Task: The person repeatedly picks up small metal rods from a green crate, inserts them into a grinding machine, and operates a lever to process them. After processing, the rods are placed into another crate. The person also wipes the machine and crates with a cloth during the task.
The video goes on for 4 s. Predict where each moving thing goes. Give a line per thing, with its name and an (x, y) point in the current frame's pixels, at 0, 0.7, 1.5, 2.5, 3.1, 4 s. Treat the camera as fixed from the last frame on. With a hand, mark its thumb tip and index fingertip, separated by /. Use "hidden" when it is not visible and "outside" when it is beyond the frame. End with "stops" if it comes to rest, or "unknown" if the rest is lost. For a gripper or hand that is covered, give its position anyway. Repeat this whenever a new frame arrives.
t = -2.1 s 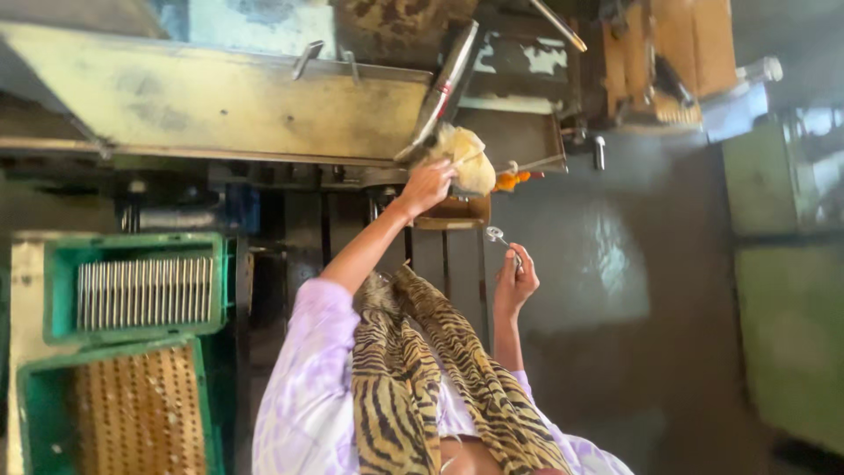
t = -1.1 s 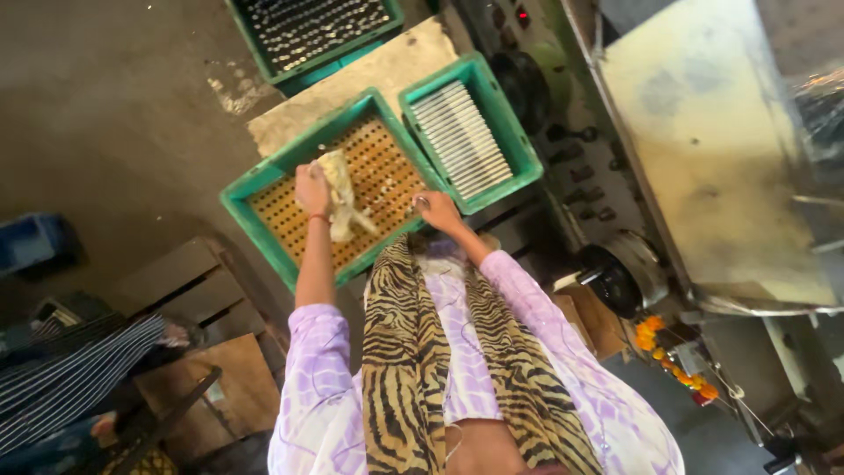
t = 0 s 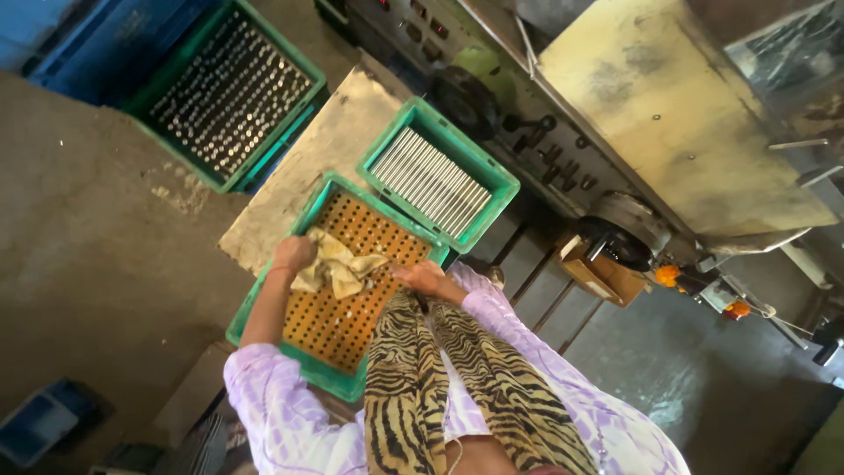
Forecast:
yellow cloth rag: (338, 265) (341, 260) (329, 253) (333, 259) (312, 248) (530, 238)
green crate with perforated orange board: (339, 284) (336, 281) (336, 280) (341, 281) (345, 280) (369, 260)
left hand: (322, 238)/(313, 246) (314, 232)/(315, 233) (319, 229)/(315, 237) (297, 241)/(280, 236) (292, 238)/(284, 231) (422, 206)/(410, 185)
right hand: (390, 278)/(375, 269) (390, 272)/(372, 254) (383, 262)/(378, 253) (346, 242)/(345, 236) (295, 253)/(306, 245) (499, 242)/(505, 208)

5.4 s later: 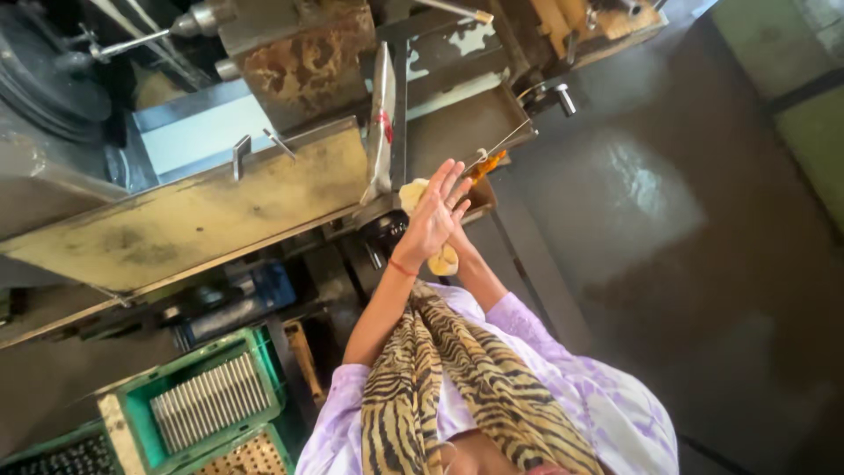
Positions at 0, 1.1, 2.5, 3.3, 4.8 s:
yellow cloth rag: (427, 222) (429, 148) stops
metal ring clamp with handle: hidden outside outside (243, 400) (246, 428)
left hand: (442, 196)/(458, 162) (269, 359)/(276, 342) (268, 447)/(262, 450) (288, 433)/(271, 427) (241, 409)/(236, 401)
right hand: (428, 216)/(440, 191) (405, 191)/(403, 184) (269, 464)/(267, 458) (247, 382)/(250, 388) (270, 402)/(262, 396)

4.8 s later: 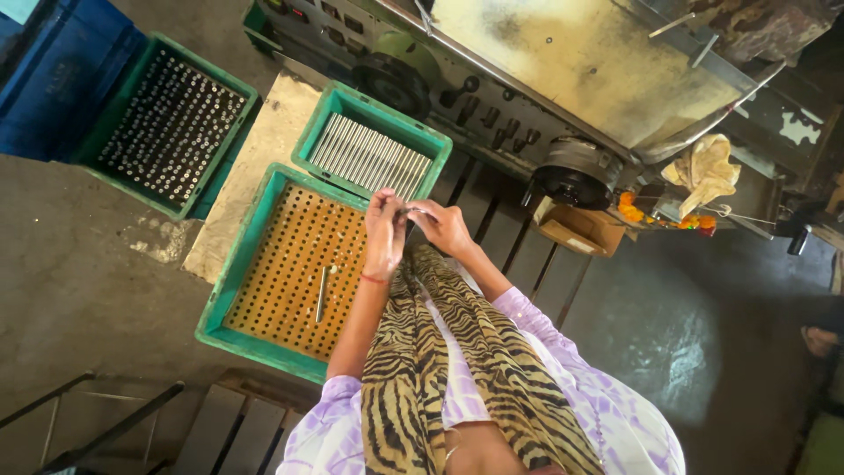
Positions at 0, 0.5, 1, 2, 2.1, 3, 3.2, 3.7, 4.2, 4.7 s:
metal ring clamp with handle: (404, 210) (460, 191) (523, 193) (640, 177) (639, 171) (612, 96) (626, 86) (663, 69) (684, 70) (689, 65)
small steel rod: (320, 293) (331, 272) (458, 174) (610, 203) (608, 197) (575, 118) (607, 98) (629, 99) (646, 106) (662, 75)
left hand: (394, 195)/(391, 186) (336, 258)/(321, 263) (450, 175)/(445, 173) (618, 187)/(623, 163) (621, 181)/(623, 160) (617, 103)/(610, 103) (637, 96)/(629, 90) (664, 88)/(656, 83) (681, 87)/(671, 82) (695, 68)/(689, 67)
right hand: (412, 212)/(411, 202) (480, 199)/(478, 192) (537, 207)/(538, 200) (645, 199)/(642, 191) (643, 194)/(646, 187) (602, 131)/(621, 130) (619, 122)/(630, 119) (658, 116)/(654, 118) (696, 132)/(683, 130) (687, 126)/(682, 125)

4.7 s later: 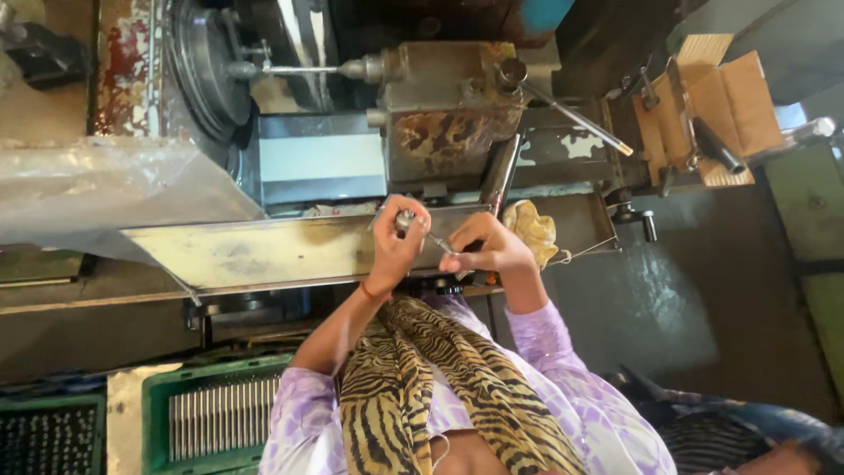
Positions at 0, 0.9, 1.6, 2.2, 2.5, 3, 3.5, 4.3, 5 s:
metal ring clamp with handle: (413, 224) (281, 84) (264, 78) (267, 74) (261, 73) (247, 70) hidden hidden hidden
metal ring clamp with handle: (266, 63) (269, 68) (259, 89) (258, 88) (253, 55) (363, 226) (379, 281) (320, 318) (279, 395)
small steel rod: (402, 235) (318, 107) (304, 81) (305, 78) (303, 69) (303, 69) hidden hidden hidden
small steel rod: (301, 70) (305, 88) (296, 87) (295, 88) (296, 90) (360, 235) (372, 285) (314, 350) (174, 436)
left hand: (427, 210)/(423, 209) (298, 61)/(288, 66) (286, 58)/(261, 62) (281, 54)/(263, 60) (281, 55)/(284, 68) (382, 223)/(367, 224) (392, 258)/(386, 279) (329, 328)/(320, 329) (191, 415)/(179, 405)
right hand: (456, 253)/(453, 252) (608, 122)/(609, 149) (610, 124)/(611, 147) (610, 162)/(625, 156) (553, 262)/(552, 264) (549, 257)/(543, 266) (417, 258)/(410, 266) (358, 291)/(355, 288) (306, 370)/(307, 360)

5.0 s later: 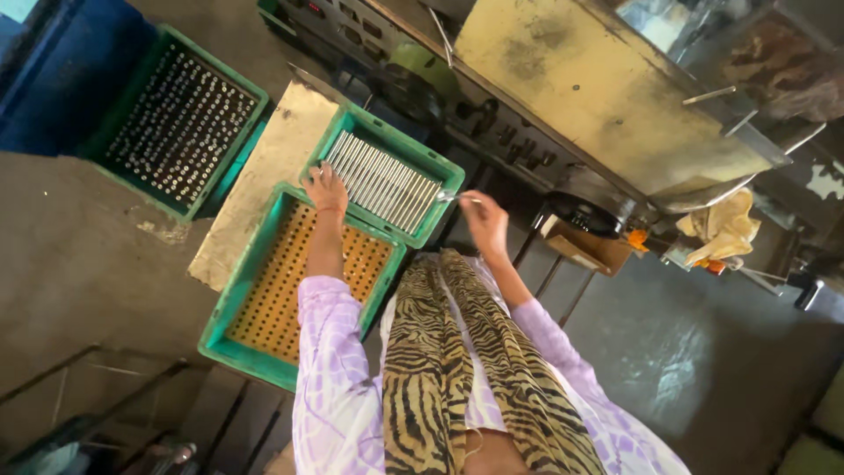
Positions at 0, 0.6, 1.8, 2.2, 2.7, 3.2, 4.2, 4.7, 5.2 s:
yellow cloth rag: (721, 227) (721, 227) (609, 251) (562, 244) (455, 262) (353, 313) (226, 467) (64, 440) outside
green crate with perforated orange board: (301, 290) (301, 290) (301, 290) (301, 290) (301, 290) (301, 290) (318, 263) (245, 273) (161, 297)
metal ring clamp with handle: (450, 197) (400, 212) (397, 210) (397, 210) (397, 210) (397, 210) (397, 210) hidden hidden
left hand: (338, 165)/(330, 151) (366, 231)/(356, 220) (583, 197)/(590, 188) (521, 185)/(541, 172) (452, 238)/(453, 226) (347, 298)/(349, 304) (220, 452)/(218, 455) (64, 416)/(59, 418) outside
right hand: (461, 196)/(462, 190) (412, 201)/(402, 184) (669, 253)/(687, 229) (602, 212)/(584, 203) (444, 299)/(455, 245) (385, 342)/(358, 300) (366, 293)/(356, 294) (263, 332)/(247, 312) (141, 318)/(127, 294)

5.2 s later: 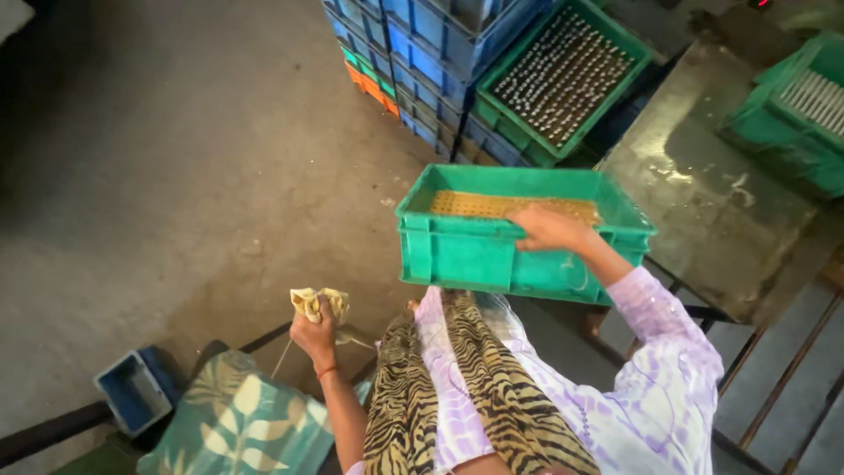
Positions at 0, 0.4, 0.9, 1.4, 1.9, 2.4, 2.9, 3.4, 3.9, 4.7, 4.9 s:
yellow cloth rag: (319, 305) (289, 275) (266, 259) (278, 248) (266, 180) (363, 114) (562, 133) (593, 221) (566, 203) (566, 168) (573, 161)
green crate with perforated orange board: (522, 235) (450, 223) (423, 188) (410, 183) (425, 176) stops
left hand: (321, 289)/(312, 290) (292, 258)/(281, 264) (272, 241)/(261, 243) (287, 231)/(272, 231) (278, 172)/(267, 171) (373, 104)/(375, 100) (551, 128)/(581, 125) (499, 115)/(511, 119) (474, 115)/(481, 122) (533, 112)/(515, 117) (491, 84)/(453, 88)
right hand: (520, 247)/(509, 221) (447, 220)/(437, 197) (406, 171)/(403, 158) (401, 171)/(409, 176) (434, 254)/(432, 259) (407, 150)/(424, 124) (580, 124)/(574, 126) (639, 178)/(622, 179) (606, 174)/(580, 172) (548, 145)/(554, 147) (553, 147)/(555, 147)

